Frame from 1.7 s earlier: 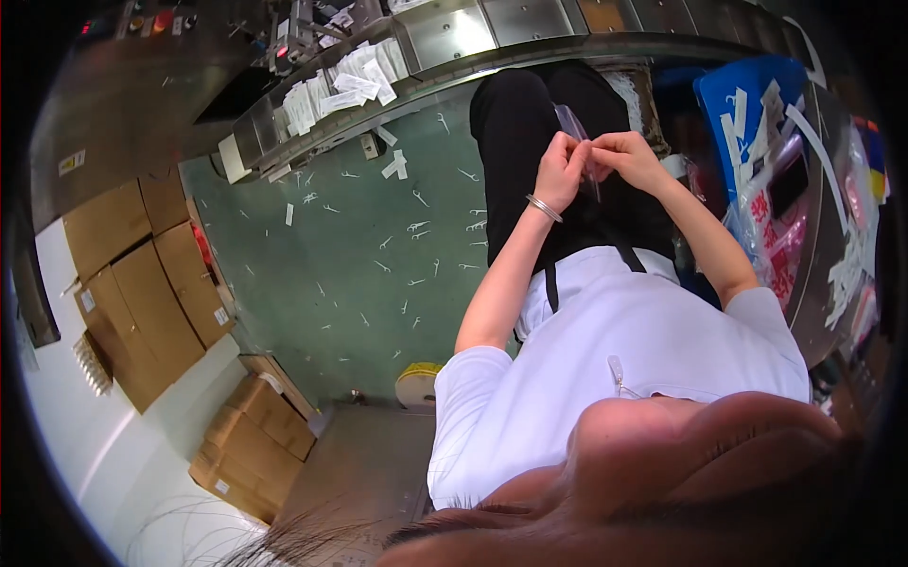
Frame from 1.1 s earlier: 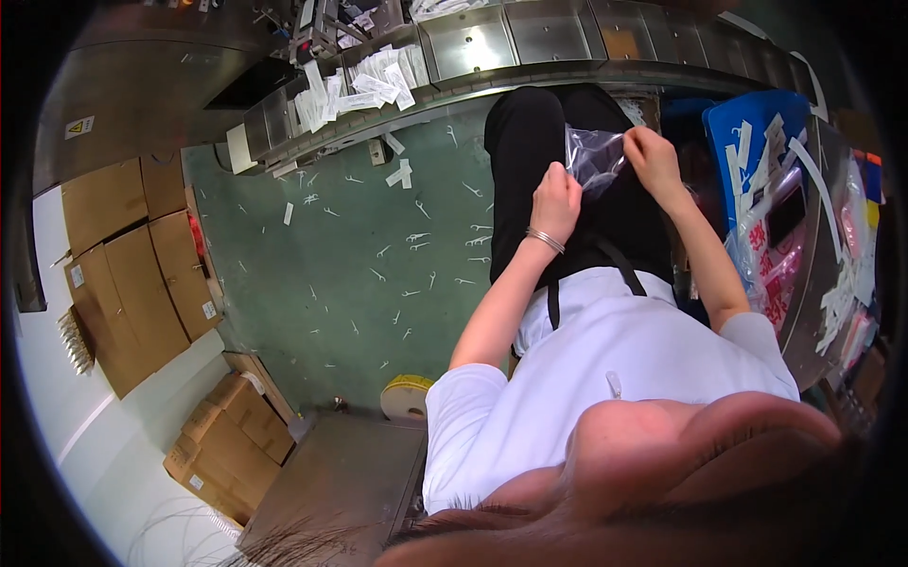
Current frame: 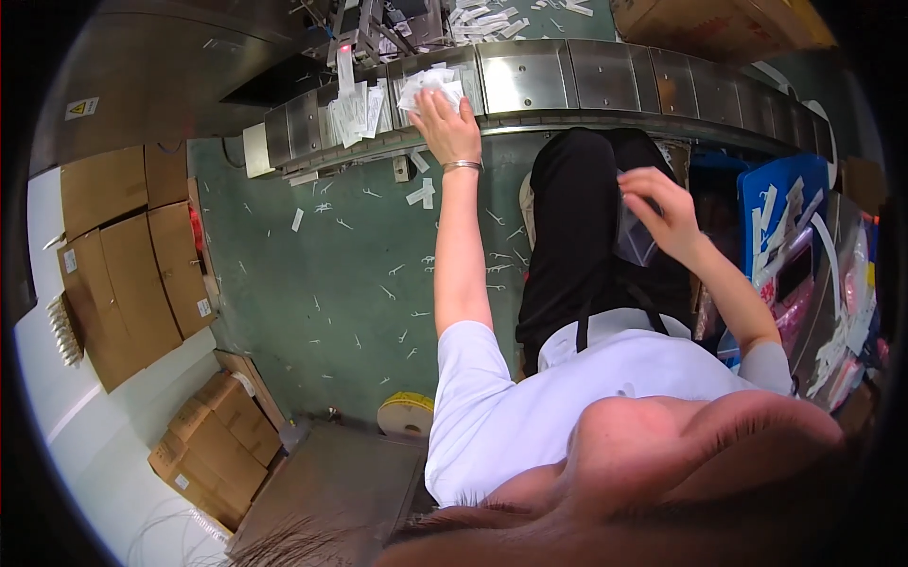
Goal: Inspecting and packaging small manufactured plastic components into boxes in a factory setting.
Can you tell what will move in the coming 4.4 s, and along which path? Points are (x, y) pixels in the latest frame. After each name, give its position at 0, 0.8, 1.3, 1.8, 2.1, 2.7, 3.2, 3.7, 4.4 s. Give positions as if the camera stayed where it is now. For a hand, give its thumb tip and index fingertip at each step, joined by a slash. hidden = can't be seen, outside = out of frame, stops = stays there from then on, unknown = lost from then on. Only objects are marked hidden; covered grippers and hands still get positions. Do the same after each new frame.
large bundle of white wrapped floss picks: (430, 91) (440, 77) (496, 75) (550, 59) (572, 66) (611, 168) (606, 173) (603, 171) (620, 179)
left hand: (463, 98)/(434, 90) (451, 105)/(444, 106) (465, 91)/(475, 98) (480, 65)/(498, 68) (523, 60)/(542, 52) (576, 140)/(581, 129) (584, 138)/(578, 129) (594, 153)/(587, 131) (557, 162)/(604, 141)
right hand: (629, 204)/(628, 193) (422, 86)/(455, 87) (482, 80)/(502, 74) (541, 68)/(556, 43) (563, 97)/(575, 54) (590, 214)/(614, 133) (581, 211)/(609, 136) (583, 212)/(600, 138) (600, 212)/(608, 150)

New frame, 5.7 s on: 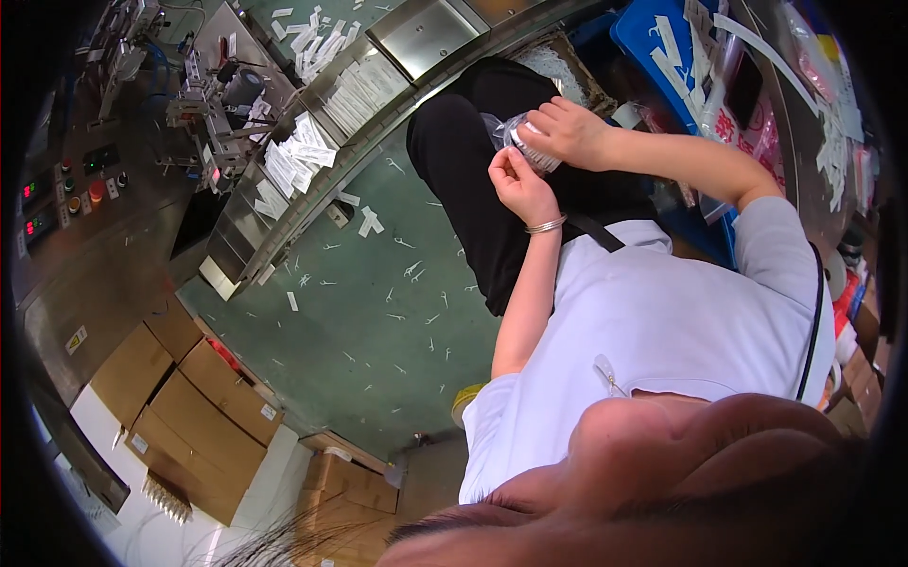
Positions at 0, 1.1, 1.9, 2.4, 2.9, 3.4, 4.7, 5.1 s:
clear plastic zip bag: (511, 139) (529, 134) (517, 152) (545, 173) stops
large bundle of white wrapped floss picks: (533, 142) (540, 138) (513, 161) (544, 173) stops
small bundle of white wrapped floss picks: (363, 92) (363, 92) (363, 92) (360, 87) (354, 113) hidden (354, 78) (507, 97)
left hand: (512, 148)/(514, 147) (547, 153)/(529, 136) (570, 174)/(545, 133) (440, 148)/(406, 145) (456, 154)/(445, 154) (445, 162)/(432, 162) (390, 153)/(392, 147) (475, 74)/(480, 62)
right hand: (549, 141)/(528, 126) (555, 152)/(544, 133) (550, 162)/(550, 140) (339, 99)/(380, 58) (333, 107)/(369, 89) (381, 98)/(402, 86) (357, 99)/(352, 87) (505, 127)/(485, 80)

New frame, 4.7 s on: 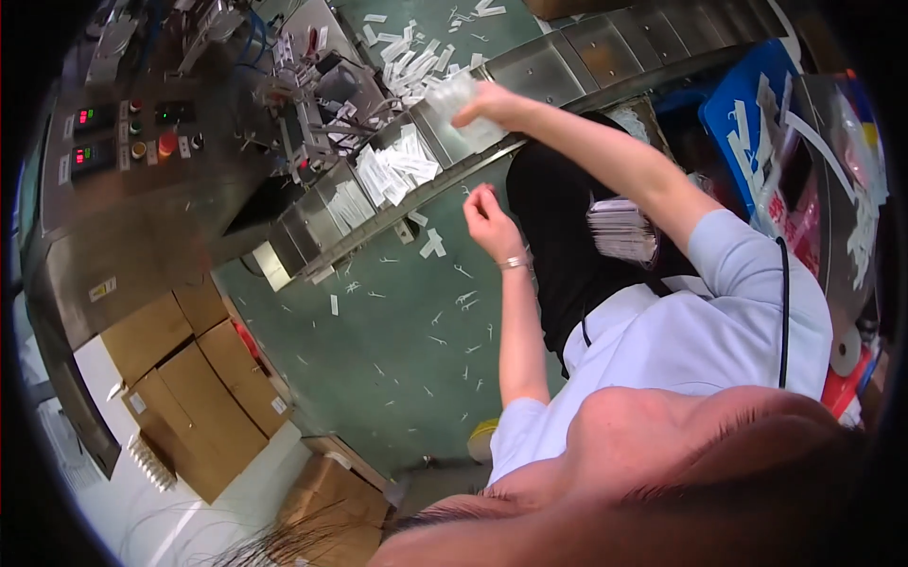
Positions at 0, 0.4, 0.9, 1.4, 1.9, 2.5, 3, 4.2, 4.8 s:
clear plastic zip bag: (623, 231) (623, 231) (623, 231) (623, 231) (623, 231) (623, 231) (610, 213) (634, 223) (614, 221)
large bundle of white wrapped floss picks: (623, 231) (623, 231) (623, 231) (623, 231) (623, 231) (623, 231) (608, 210) hidden hidden
small bundle of white wrapped floss picks: (463, 108) (604, 158) (611, 166) (616, 155) (629, 178) (663, 190) (657, 239) (639, 225) hidden
left hand: (486, 188)/(487, 182) (581, 131)/(583, 119) (609, 144)/(597, 129) (603, 148)/(596, 132) (614, 147)/(603, 153) (618, 217)/(597, 213) (614, 224)/(612, 226) (640, 238)/(635, 203) (645, 248)/(643, 219)
right hand: (460, 128)/(454, 114) (596, 185)/(586, 138) (603, 196)/(600, 141) (615, 181)/(599, 146) (628, 205)/(618, 166) (670, 194)/(664, 168) (666, 234)/(655, 214) (637, 225)/(639, 212) (626, 248)/(626, 242)

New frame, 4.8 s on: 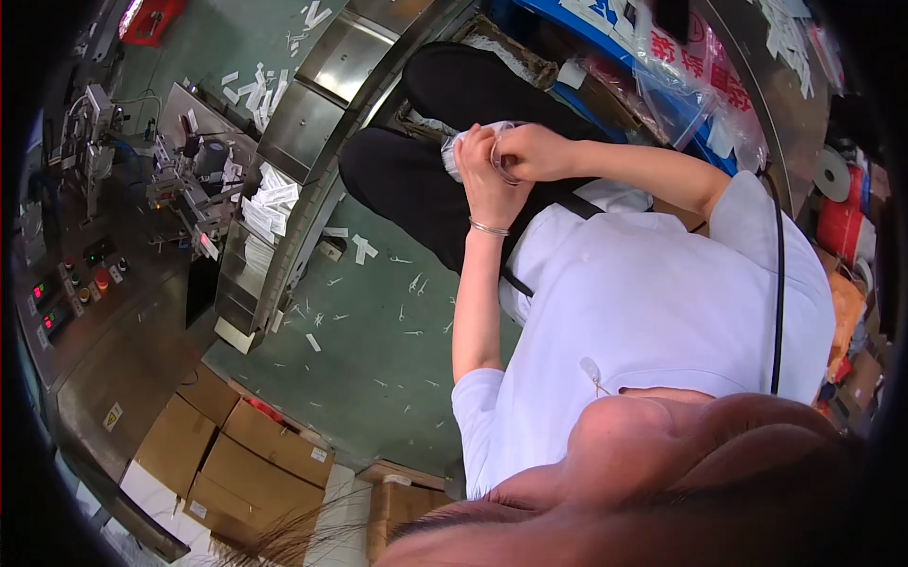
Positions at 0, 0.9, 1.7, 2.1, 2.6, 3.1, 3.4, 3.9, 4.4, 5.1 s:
clear plastic zip bag: (475, 149) (485, 144) (468, 125) (479, 116) (481, 129) (479, 134) (474, 128) (482, 114) (465, 128) (469, 127)
left hand: (526, 159)/(497, 132) (452, 134)/(448, 131) (449, 130)/(448, 132) (450, 126)/(449, 127) (440, 113)/(439, 114) (434, 120)/(433, 118) (428, 113)/(428, 112) (430, 99)/(423, 96) (465, 65)/(460, 61) (516, 164)/(525, 160)
right hand: (508, 169)/(505, 163) (544, 173)/(532, 167) (504, 157)/(503, 151) (475, 146)/(460, 139) (521, 152)/(510, 147) (532, 147)/(525, 137) (518, 152)/(518, 144) (516, 154)/(510, 146) (490, 153)/(500, 150) (512, 145)/(517, 145)

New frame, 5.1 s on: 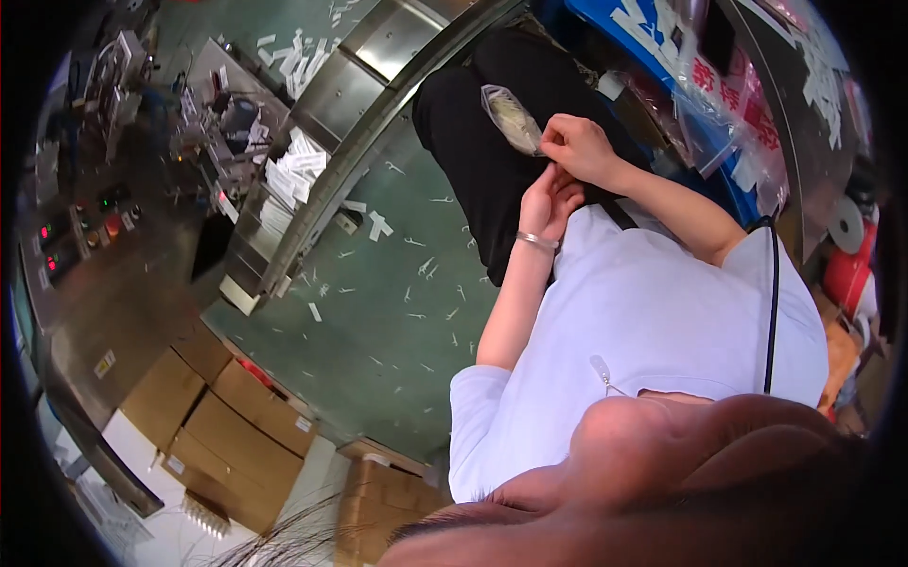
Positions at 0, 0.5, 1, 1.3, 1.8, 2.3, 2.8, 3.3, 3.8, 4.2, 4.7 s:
clear plastic zip bag: (512, 120) (505, 91) (507, 96) (507, 95) (511, 98) (520, 100) (526, 105) (533, 105) (547, 91) (535, 107) (518, 110)
left hand: (551, 163)/(559, 161) (530, 109)/(544, 94) (539, 115)/(552, 103) (538, 113)/(552, 114) (538, 114)/(551, 114) (550, 114)/(564, 119) (550, 119)/(565, 123) (570, 130)/(581, 140) (496, 96)/(482, 87) (512, 105)/(484, 91) (482, 129)/(457, 125)
right hand: (550, 144)/(555, 146) (527, 100)/(532, 100) (534, 106)/(536, 103) (521, 93)/(520, 90) (514, 88)/(515, 85) (518, 84)/(519, 82) (500, 74)/(504, 68) (554, 49)/(552, 50) (582, 87)/(581, 46) (557, 80)/(551, 55) (517, 51)/(507, 59)

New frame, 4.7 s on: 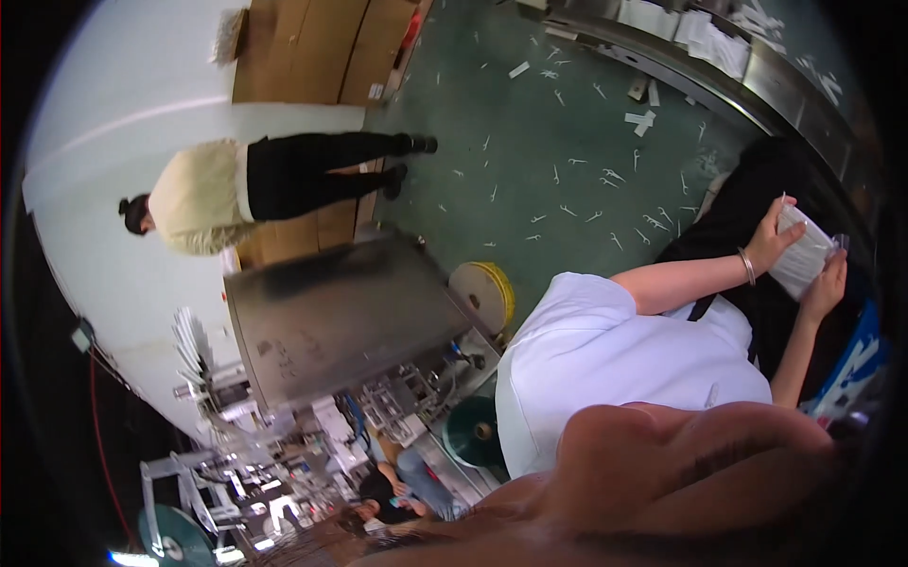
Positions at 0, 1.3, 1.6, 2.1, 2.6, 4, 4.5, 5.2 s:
clear plastic zip bag: (803, 252) (639, 512) (576, 448) (590, 446) hidden hidden hidden hidden
clear plastic zip bag: (790, 432) (790, 432) (790, 432) (790, 432) (790, 432) (806, 228) (807, 216) (797, 209)
left hand: (801, 224)/(794, 198) (709, 474)/(698, 469) (763, 413)/(756, 409) (745, 463)/(740, 462) (768, 436)/(768, 433) (791, 240)/(781, 242) (795, 232)/(786, 233) (790, 218)/(784, 215)
right hand: (836, 247)/(828, 237) (635, 504)/(623, 515) (584, 447)/(582, 459) (587, 448)/(582, 460) (646, 498)/(645, 499) (798, 245)/(796, 248) (800, 238)/(801, 243) (792, 225)/(793, 228)

